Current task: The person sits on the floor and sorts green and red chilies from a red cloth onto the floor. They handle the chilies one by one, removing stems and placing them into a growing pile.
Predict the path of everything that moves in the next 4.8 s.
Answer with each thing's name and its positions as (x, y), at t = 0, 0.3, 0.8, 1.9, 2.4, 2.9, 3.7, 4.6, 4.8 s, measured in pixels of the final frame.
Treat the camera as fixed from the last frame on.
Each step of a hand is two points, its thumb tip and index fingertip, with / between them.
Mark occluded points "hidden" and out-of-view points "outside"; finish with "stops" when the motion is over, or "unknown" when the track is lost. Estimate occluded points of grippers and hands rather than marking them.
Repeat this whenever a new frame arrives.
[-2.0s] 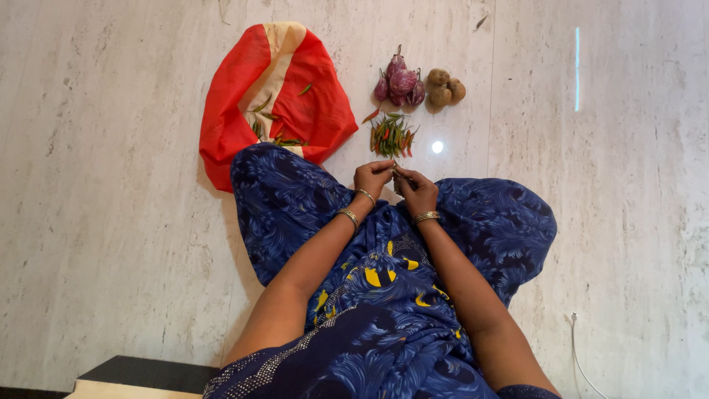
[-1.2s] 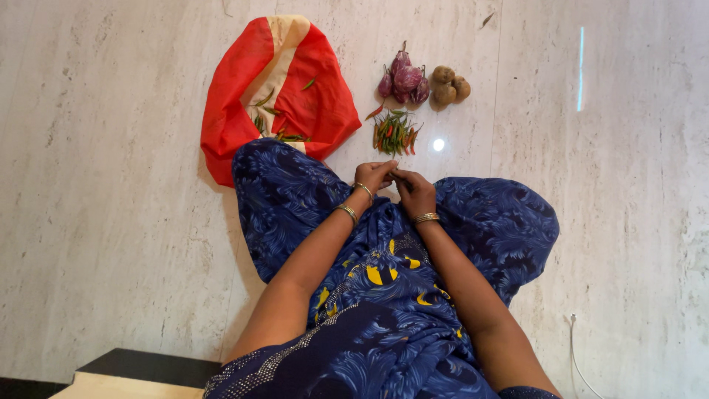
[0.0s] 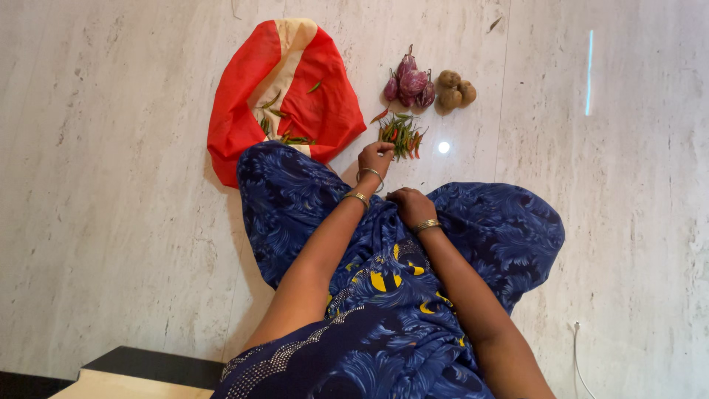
small bunch of green chilies: (390, 197) (390, 195) hidden hidden (392, 194) (409, 184) (404, 189) (408, 185) (402, 186)
left hand: (391, 153)/(392, 148) (378, 117)/(374, 108) (292, 120)/(284, 111) (311, 133)/(309, 129) (344, 114)/(345, 103) (401, 179)/(401, 172) (395, 179)/(399, 163) (399, 183)/(403, 174) (395, 175)/(401, 170)
right hand: (398, 200)/(388, 198) (397, 202)/(389, 197) (395, 206)/(391, 202) (392, 204)/(390, 199) (393, 198)/(390, 191) (409, 183)/(409, 174) (403, 186)/(402, 178) (409, 181)/(409, 174) (401, 186)/(401, 180)

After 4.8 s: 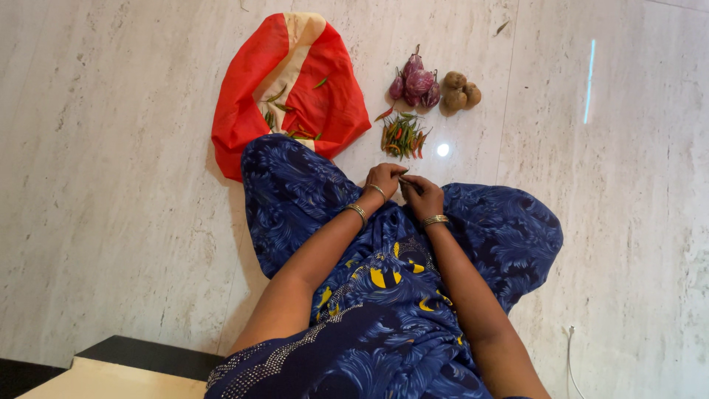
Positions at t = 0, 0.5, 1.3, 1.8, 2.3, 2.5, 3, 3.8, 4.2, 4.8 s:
small bunch of green chilies: (405, 183) (412, 183) (404, 176) (406, 168) (408, 161) (409, 158) (406, 166) (408, 173) stops
thin green chili: (401, 175) (410, 174) (402, 175) (406, 176) (413, 137) (404, 133) hidden hidden hidden hidden
left hand: (398, 173)/(404, 168) (403, 176)/(407, 173) (407, 181)/(409, 173) (404, 178)/(406, 173) (408, 151)/(413, 134) (404, 147)/(404, 131) (339, 83)/(333, 72) (289, 109)/(268, 100) (289, 116)/(283, 109) (289, 101)/(285, 94)
right hand: (405, 183)/(405, 177) (407, 181)/(409, 176) (405, 184)/(405, 174) (406, 188)/(404, 183) (415, 163)/(410, 144) (412, 168)/(405, 157) (407, 167)/(405, 158) (409, 175)/(406, 166) stops

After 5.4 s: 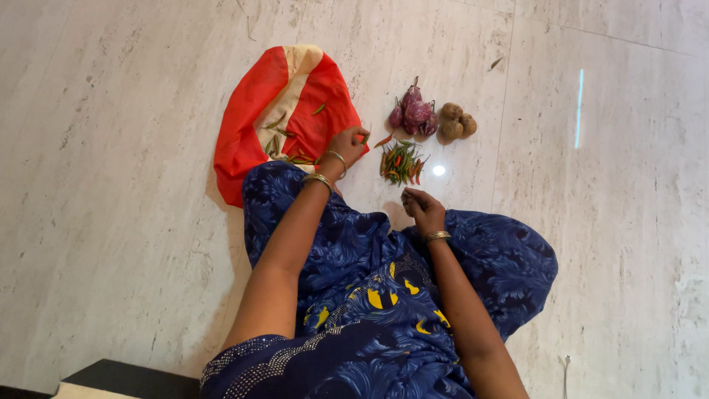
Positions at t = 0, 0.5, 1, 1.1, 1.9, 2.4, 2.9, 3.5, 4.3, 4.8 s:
small bunch of green chilies: (408, 199) (414, 210) (405, 210) (406, 209) (410, 208) (407, 206) (406, 206) (402, 210) (393, 216) hidden
slender green chili: (364, 140) (411, 202) (402, 195) (404, 194) (406, 201) (406, 192) (401, 200) (399, 195) (404, 159) hidden
left hand: (361, 146)/(366, 134) (407, 210)/(410, 194) (397, 207)/(404, 184) (399, 207)/(405, 185) (401, 213)/(405, 194) (399, 205)/(404, 191) (399, 201)/(406, 192) (395, 200)/(398, 186) (402, 164)/(405, 160) (340, 112)/(340, 106)
right hand: (410, 199)/(407, 190) (416, 210)/(417, 197) (405, 212)/(403, 202) (407, 210)/(406, 200) (412, 205)/(412, 195) (409, 205)/(409, 194) (408, 209)/(408, 198) (401, 213)/(399, 203) (398, 222)/(390, 214) (401, 226)/(391, 216)

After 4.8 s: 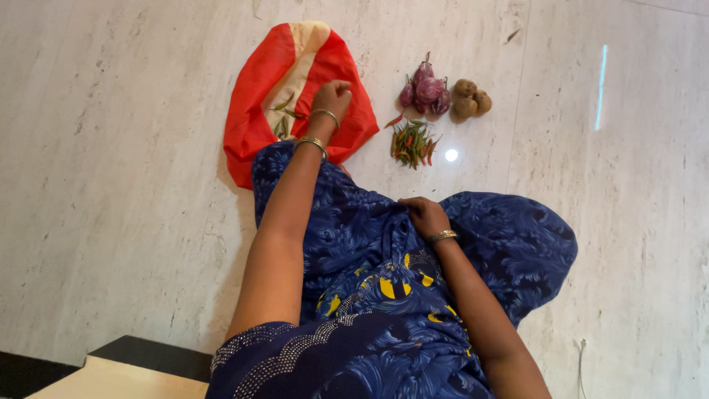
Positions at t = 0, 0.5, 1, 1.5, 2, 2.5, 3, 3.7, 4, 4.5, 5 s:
small bunch of green chilies: hidden hidden hidden (401, 201) (425, 193) (415, 196) (419, 196) (412, 196) (412, 198) hidden hidden
short green chili: hidden hidden hidden (335, 108) (420, 184) (412, 181) (415, 186) (411, 183) (409, 183) (407, 165) hidden
left hand: (347, 91)/(348, 85) (291, 110)/(290, 107) (285, 109)/(286, 104) (338, 109)/(338, 102) (418, 190)/(419, 181) (411, 186)/(414, 173) (414, 190)/(417, 180) (408, 184)/(409, 179) (410, 187)/(412, 181) (410, 172)/(408, 163) (367, 107)/(367, 102)
right hand: (411, 211)/(401, 201) (408, 217)/(399, 207) (403, 217)/(396, 208) (404, 206)/(398, 196) (426, 191)/(427, 179) (415, 195)/(414, 186) (422, 193)/(424, 181) (413, 199)/(412, 189) (412, 200)/(411, 192) (405, 211)/(398, 204) (409, 213)/(398, 204)

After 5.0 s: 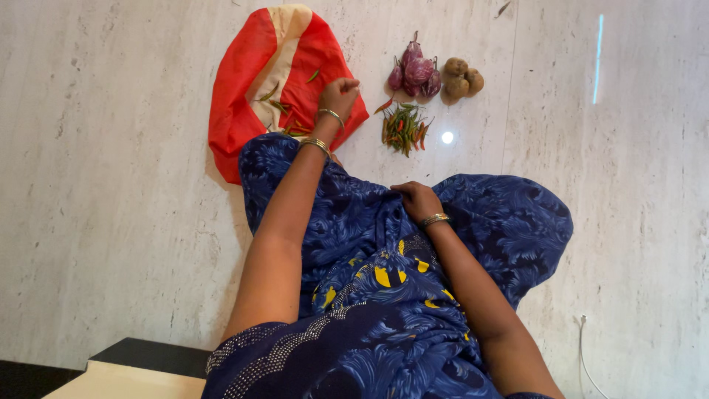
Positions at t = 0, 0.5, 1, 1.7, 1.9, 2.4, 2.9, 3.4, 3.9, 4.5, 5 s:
small bunch of green chilies: hidden hidden hidden (408, 174) (412, 176) (402, 180) (401, 182) (400, 175) (399, 177) (393, 181) hidden
left hand: (356, 89)/(356, 83) (283, 95)/(278, 92) (277, 99)/(278, 99) (395, 157)/(398, 143) (406, 169)/(409, 156) (398, 167)/(403, 154) (396, 170)/(407, 155) (396, 168)/(400, 157) (396, 161)/(388, 159) (379, 113)/(378, 108) (286, 98)/(283, 94)
right hand: (404, 196)/(393, 188) (402, 203)/(389, 194) (396, 201)/(388, 193) (413, 174)/(412, 163) (417, 171)/(417, 161) (404, 177)/(403, 168) (403, 178)/(403, 169) (403, 176)/(403, 165) (400, 179)/(398, 170) (396, 185)/(394, 177) (396, 193)/(389, 184)

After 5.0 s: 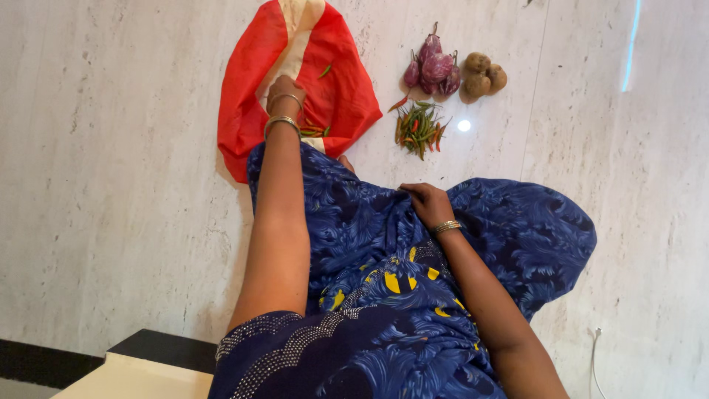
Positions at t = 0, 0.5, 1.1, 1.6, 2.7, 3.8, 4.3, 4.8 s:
dark green chili: hidden hidden hidden (425, 166) (415, 152) hidden hidden hidden
left hand: (297, 88)/(294, 84) (309, 105)/(309, 101) (365, 103)/(364, 90) (420, 170)/(424, 157) (417, 155)/(417, 148) (329, 79)/(332, 68) (334, 78)/(338, 75) (334, 94)/(333, 76)
right hand: (410, 195)/(404, 186) (409, 196)/(403, 185) (420, 185)/(424, 175) (431, 174)/(431, 164) (418, 182)/(417, 174) (413, 192)/(410, 182) stops

